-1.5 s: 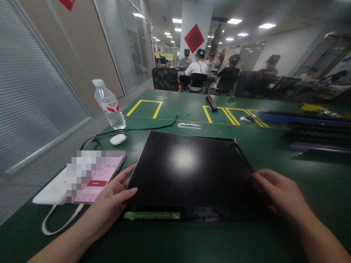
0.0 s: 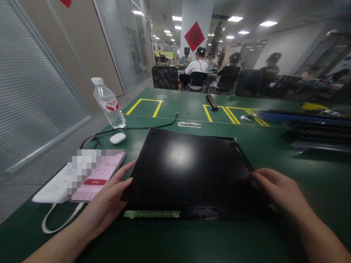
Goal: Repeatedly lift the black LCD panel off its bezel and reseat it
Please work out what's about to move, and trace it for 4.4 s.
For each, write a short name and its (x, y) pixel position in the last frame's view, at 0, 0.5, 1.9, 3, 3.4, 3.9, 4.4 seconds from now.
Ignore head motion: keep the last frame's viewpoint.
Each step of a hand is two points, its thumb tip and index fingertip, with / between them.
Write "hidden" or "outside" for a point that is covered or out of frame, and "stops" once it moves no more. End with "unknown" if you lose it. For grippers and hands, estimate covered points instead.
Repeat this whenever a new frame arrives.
left hand: (139, 174)/(137, 161) (142, 178)/(139, 163) (138, 181)/(139, 166) (137, 184)/(142, 170) stops

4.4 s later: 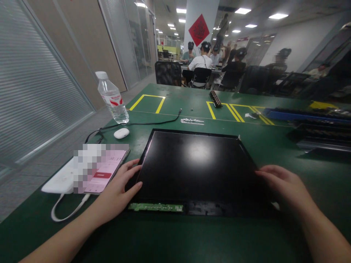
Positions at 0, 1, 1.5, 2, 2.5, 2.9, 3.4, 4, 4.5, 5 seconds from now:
left hand: (141, 180)/(144, 166) (142, 195)/(151, 178) (140, 192)/(151, 180) (141, 186)/(146, 173) (136, 181)/(142, 170) (136, 179)/(146, 169) (135, 179)/(145, 169) (135, 175)/(145, 165) stops
right hand: (255, 171)/(258, 172) (256, 171)/(258, 172) (258, 171)/(259, 173) (257, 172)/(258, 173) (259, 174)/(255, 173) (259, 177)/(254, 173) stops

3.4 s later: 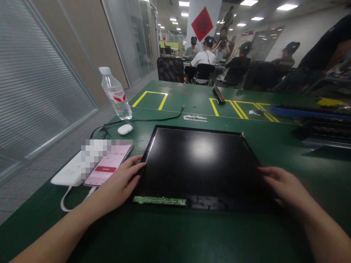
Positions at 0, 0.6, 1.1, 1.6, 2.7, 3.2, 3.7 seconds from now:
left hand: (139, 174)/(148, 164) (138, 170)/(148, 161) (138, 171)/(149, 162) (139, 170)/(148, 161) (143, 166)/(147, 155) (147, 164)/(142, 152) (148, 170)/(149, 155)

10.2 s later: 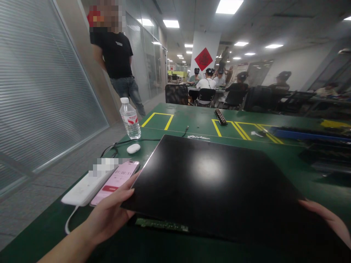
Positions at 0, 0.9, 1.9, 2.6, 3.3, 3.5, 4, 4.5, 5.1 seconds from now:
black LCD panel: (213, 181) (199, 175) (199, 179) stops
left hand: (135, 188)/(147, 167) (124, 188)/(133, 162) (142, 189)/(143, 165) (147, 190)/(149, 170) (150, 186)/(151, 167) (150, 187)/(150, 168) (150, 187)/(150, 169) (151, 188)/(150, 169) (152, 189)/(151, 169)
right hand: (289, 199)/(296, 202) (280, 191)/(266, 182) (274, 192)/(269, 188) (273, 193)/(268, 191) (264, 198)/(261, 196) (264, 198)/(261, 196) (264, 198)/(261, 197) (265, 198)/(262, 197) (269, 191)/(265, 192)

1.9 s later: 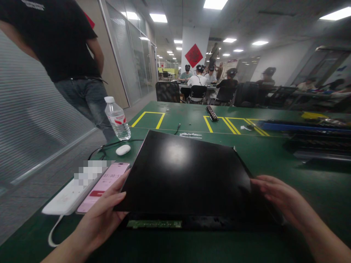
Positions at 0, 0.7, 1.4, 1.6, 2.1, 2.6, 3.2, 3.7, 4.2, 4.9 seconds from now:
left hand: (131, 191)/(133, 166) (137, 191)/(140, 171) (140, 188)/(141, 167) (140, 188)/(140, 169) (140, 189)/(141, 170) (141, 189)/(141, 170) (143, 190)/(141, 170) stops
right hand: (261, 182)/(256, 178) (260, 182)/(256, 182) (251, 188)/(250, 186) (252, 188)/(249, 187) (252, 188)/(249, 187) (253, 188)/(250, 187) (256, 181)/(253, 183) (256, 180)/(253, 183) (262, 177)/(254, 182) (262, 178)/(253, 183)

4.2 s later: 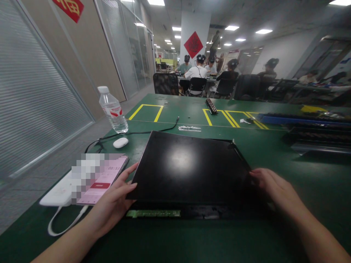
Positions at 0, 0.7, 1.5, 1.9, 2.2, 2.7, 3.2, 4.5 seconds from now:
left hand: (143, 181)/(140, 162) (142, 182)/(139, 163) (140, 185)/(138, 165) (142, 182)/(140, 164) (141, 181)/(139, 163) (138, 183)/(139, 165) (145, 187)/(146, 172) (145, 195)/(149, 176)
right hand: (260, 169)/(251, 173) (260, 169)/(251, 174) (257, 169)/(250, 175) (257, 170)/(250, 175) (258, 169)/(251, 175) (259, 168)/(252, 173) (258, 168)/(252, 174) (254, 175)/(252, 176)

